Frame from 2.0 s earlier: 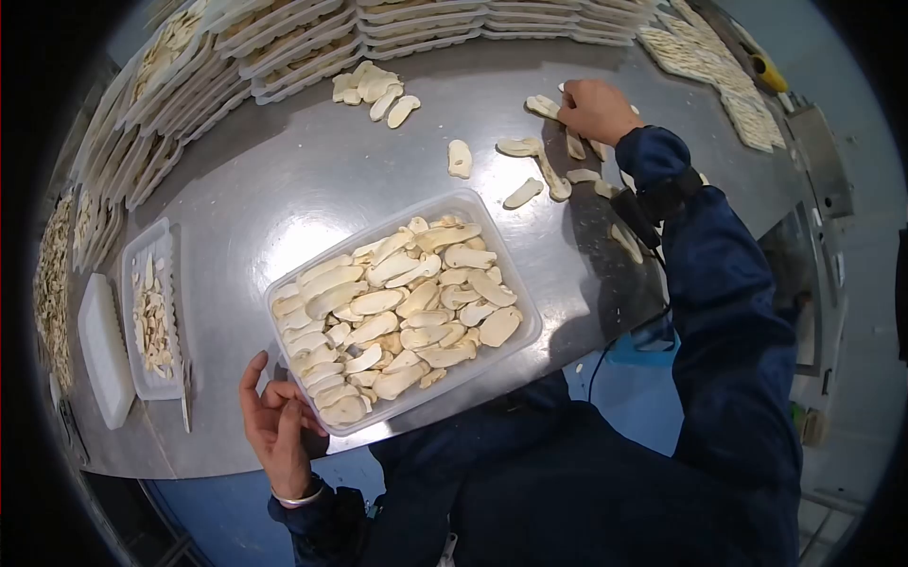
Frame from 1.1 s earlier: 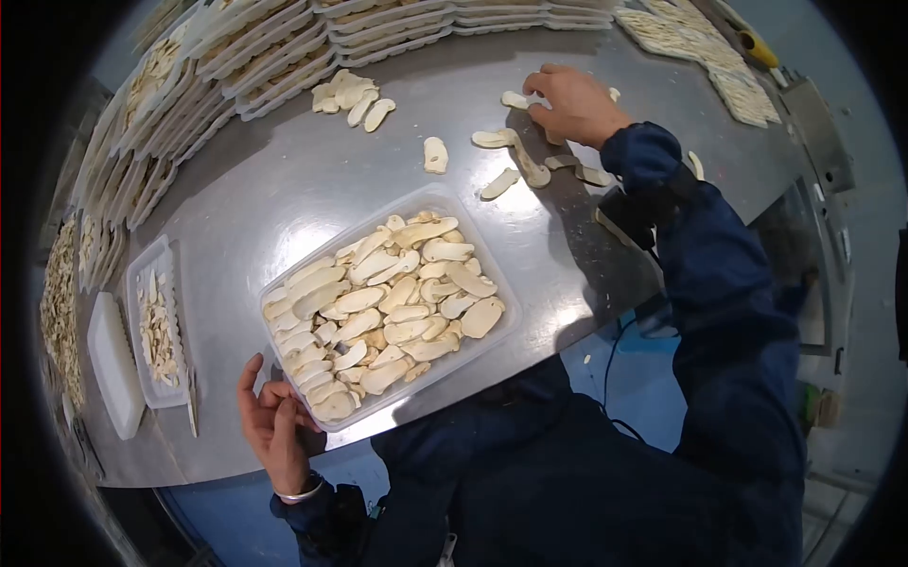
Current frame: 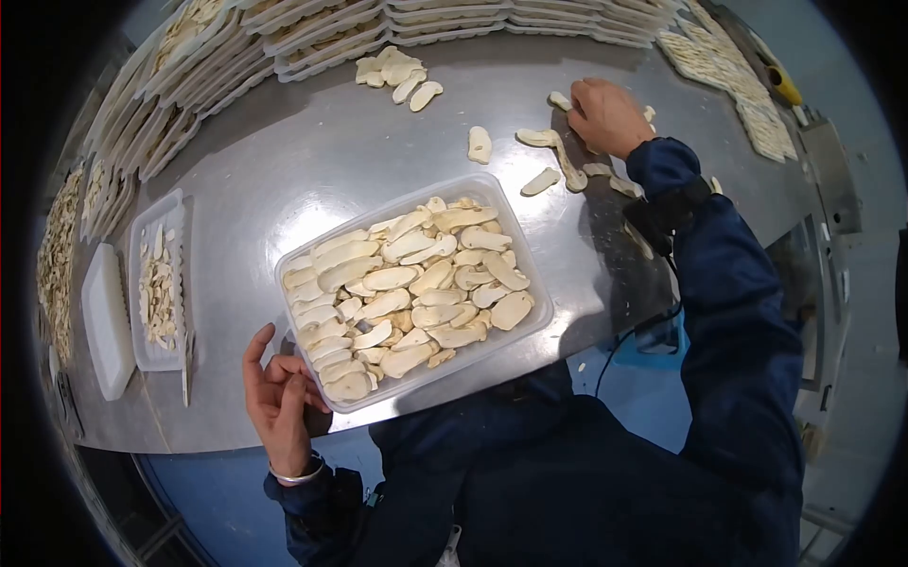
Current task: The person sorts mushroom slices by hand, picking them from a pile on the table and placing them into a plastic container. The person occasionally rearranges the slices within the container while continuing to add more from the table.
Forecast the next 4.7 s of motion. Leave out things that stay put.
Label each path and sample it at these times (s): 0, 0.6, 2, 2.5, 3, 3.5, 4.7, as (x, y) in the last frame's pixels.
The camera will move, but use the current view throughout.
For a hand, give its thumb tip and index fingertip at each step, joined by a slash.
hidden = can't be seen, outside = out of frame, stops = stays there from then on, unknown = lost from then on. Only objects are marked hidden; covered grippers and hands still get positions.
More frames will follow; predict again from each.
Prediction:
broad cream mushroom slice: (562, 101) (510, 236) (413, 305) (420, 295) (425, 297) (357, 292) (350, 283)
left hand: (298, 371)/(268, 325) (258, 402)/(230, 357) (295, 395)/(289, 370) (271, 394)/(264, 371) (268, 388)/(264, 366) (275, 382)/(270, 363) (274, 380)/(269, 359)
right hand: (575, 108)/(583, 103) (539, 253)/(543, 241) (443, 326)/(451, 299) (427, 318)/(442, 290) (426, 313)/(440, 292) (379, 303)/(373, 279) (614, 152)/(616, 141)

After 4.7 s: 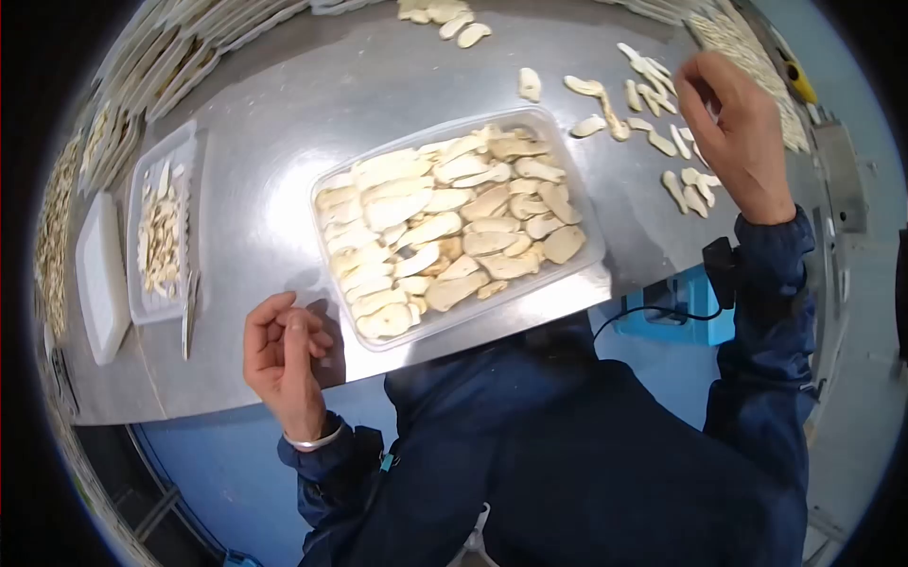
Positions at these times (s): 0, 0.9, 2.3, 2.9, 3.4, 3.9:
elongated cream mushroom slice: (675, 191) (675, 191) (398, 225) (404, 231) stops
right hand: (676, 98)/(678, 89) (709, 211)/(710, 202) (429, 229)/(430, 212) (641, 116)/(645, 107) (617, 92)/(627, 90) (655, 194)/(657, 175)

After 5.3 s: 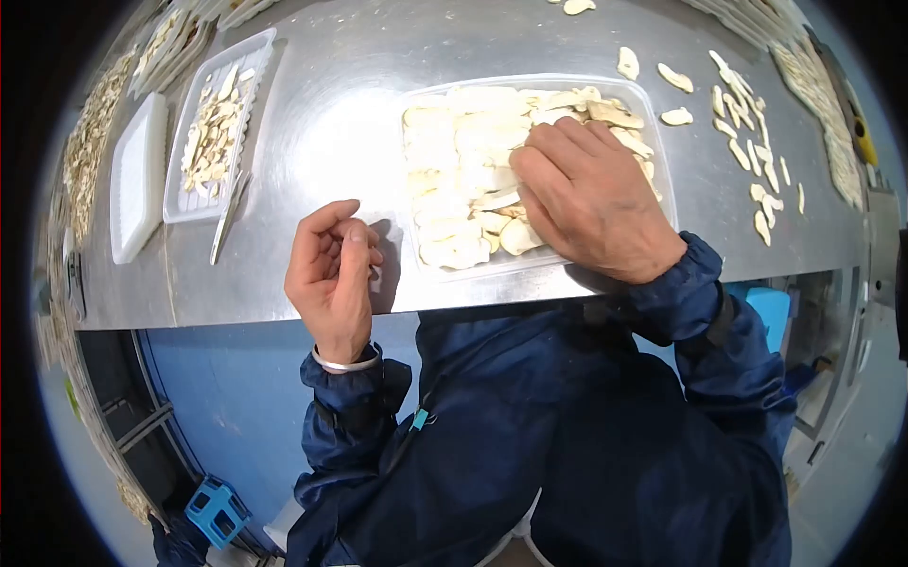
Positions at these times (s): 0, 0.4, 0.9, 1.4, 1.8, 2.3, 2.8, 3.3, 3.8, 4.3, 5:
curved mushroom slice with round cap: (497, 198) (499, 178) stops
wide white mushroom slice: (721, 64) (721, 64) (720, 60) (687, 62) (680, 53) (682, 51) (501, 197) (490, 202) (500, 194) stops
left hand: (355, 228)/(351, 203) (352, 228)/(348, 204) (351, 225)/(346, 206) (350, 224)/(346, 204) (351, 224)/(347, 204) (356, 225)/(351, 202) (358, 226)/(354, 202) (357, 228)/(354, 204) (353, 224)/(348, 201) (341, 244)/(381, 285) (390, 211)/(447, 276)
right hand: (535, 188)/(537, 176) (775, 126)/(775, 119) (727, 67)/(727, 55) (713, 70)/(684, 41) (704, 70)/(699, 57) (694, 65)/(695, 55) (545, 208)/(543, 190) (530, 197)/(529, 187) (802, 177)/(802, 170) (657, 178)/(632, 211) (608, 159)/(574, 202)

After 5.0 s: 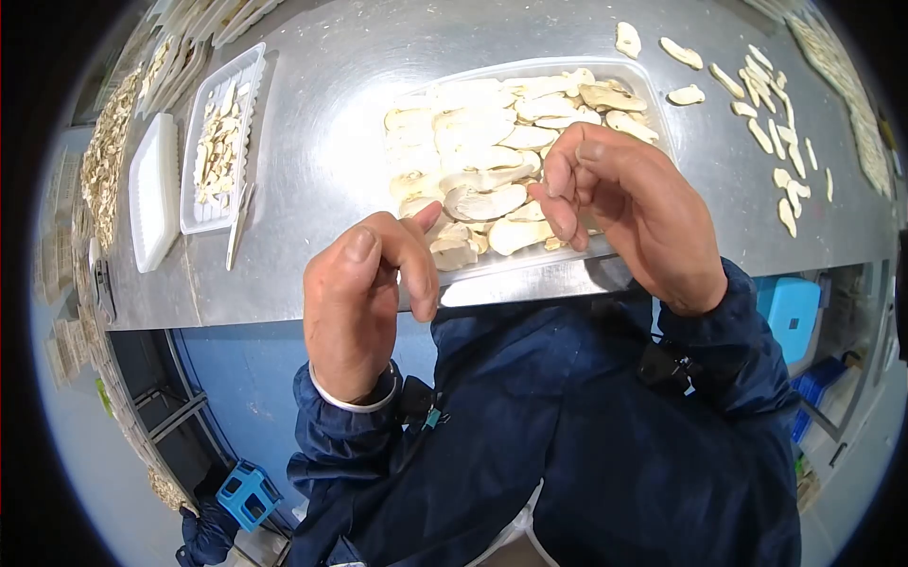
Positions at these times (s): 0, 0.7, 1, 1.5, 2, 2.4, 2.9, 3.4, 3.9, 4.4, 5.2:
greyish waisted mushroom slice: (794, 198) (794, 198) (794, 198) (794, 198) (798, 194) (804, 198) (741, 163) stops
slim curved mushroom slice: (829, 184) (829, 184) (829, 184) (829, 184) (829, 184) (829, 184) (829, 184) (829, 184) (829, 184) (810, 173) (811, 183)
left hand: (347, 233)/(418, 287) (357, 216)/(413, 286) (364, 216)/(416, 284) (280, 241)/(318, 257) (338, 221)/(348, 196) (338, 220)/(350, 191) (336, 220)/(350, 193) (343, 213)/(354, 188) (342, 210)/(353, 188) (340, 212)/(352, 190) (350, 215)/(356, 189)
right hand: (590, 151)/(555, 202) (586, 150)/(555, 200) (575, 132)/(544, 181) (852, 157)/(830, 153) (809, 208)/(812, 199) (798, 197)/(800, 191) (828, 221)/(824, 213) (792, 232)/(799, 226) (841, 218)/(843, 201) (830, 189)/(828, 165) (813, 196)/(822, 195)

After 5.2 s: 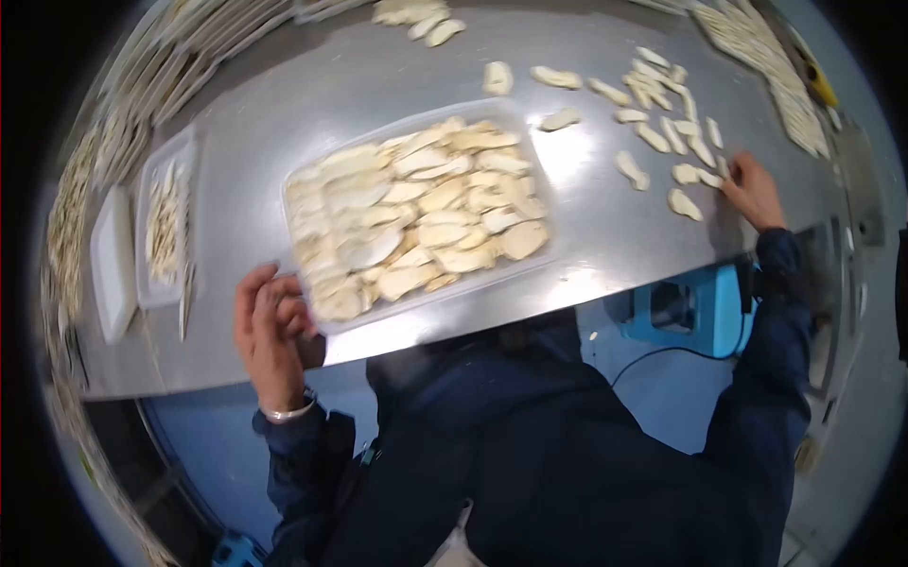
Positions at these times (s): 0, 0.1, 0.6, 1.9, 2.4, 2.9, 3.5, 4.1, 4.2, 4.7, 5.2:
slim curved mushroom slice: (724, 167) (723, 166) (728, 171) (359, 268) (372, 263) stops
long narrow mushroom slice: (690, 105) (690, 105) (690, 105) (690, 105) (690, 105) (680, 104) (625, 195) (600, 214) (601, 212) (381, 280) (377, 277)
right hand: (727, 180)/(737, 175) (726, 179)/(736, 173) (734, 185)/(742, 177) (396, 264)/(373, 248) (744, 154)/(744, 149) (685, 98)/(694, 99) (645, 187)/(641, 177) (618, 229)/(625, 216) (618, 226)/(624, 214) (409, 290)/(406, 280) (400, 284)/(398, 271)

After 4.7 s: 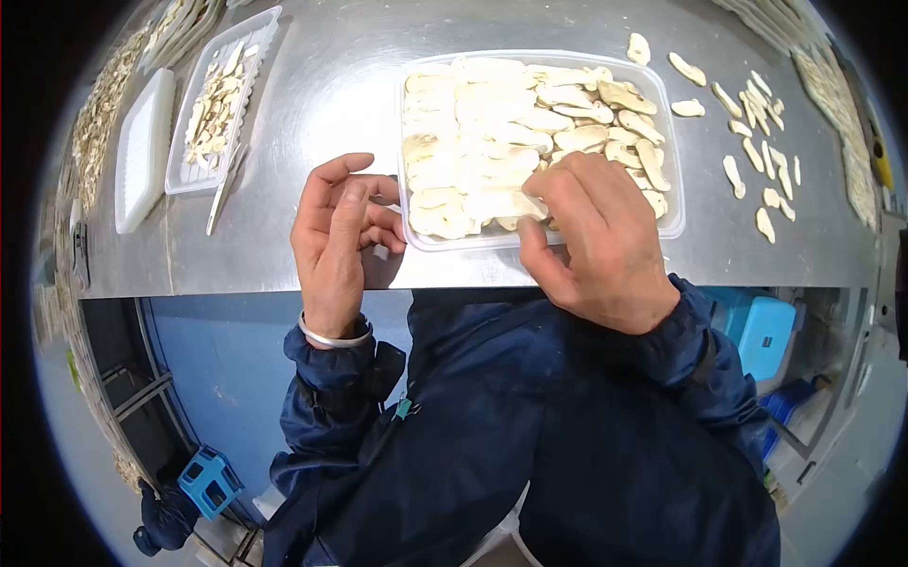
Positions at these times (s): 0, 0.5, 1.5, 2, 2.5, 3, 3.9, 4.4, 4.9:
short tapered mushroom slice: (766, 224) (766, 224) (771, 225) (664, 218) (498, 222) stops
left hand: (354, 182)/(367, 160) (352, 183)/(364, 159) (343, 179)/(355, 158) (350, 179)/(360, 157) (355, 182)/(366, 160) (352, 182)/(366, 159) (340, 185)/(353, 167) (321, 193)/(329, 170) (326, 194)/(330, 171)
right hand: (542, 222)/(554, 209) (531, 213)/(543, 197) (774, 243)/(781, 238) (689, 242)/(704, 220) (538, 238)/(540, 215) (566, 222)/(568, 186) (738, 199)/(744, 197) (738, 182)/(737, 164) (732, 184)/(738, 168)

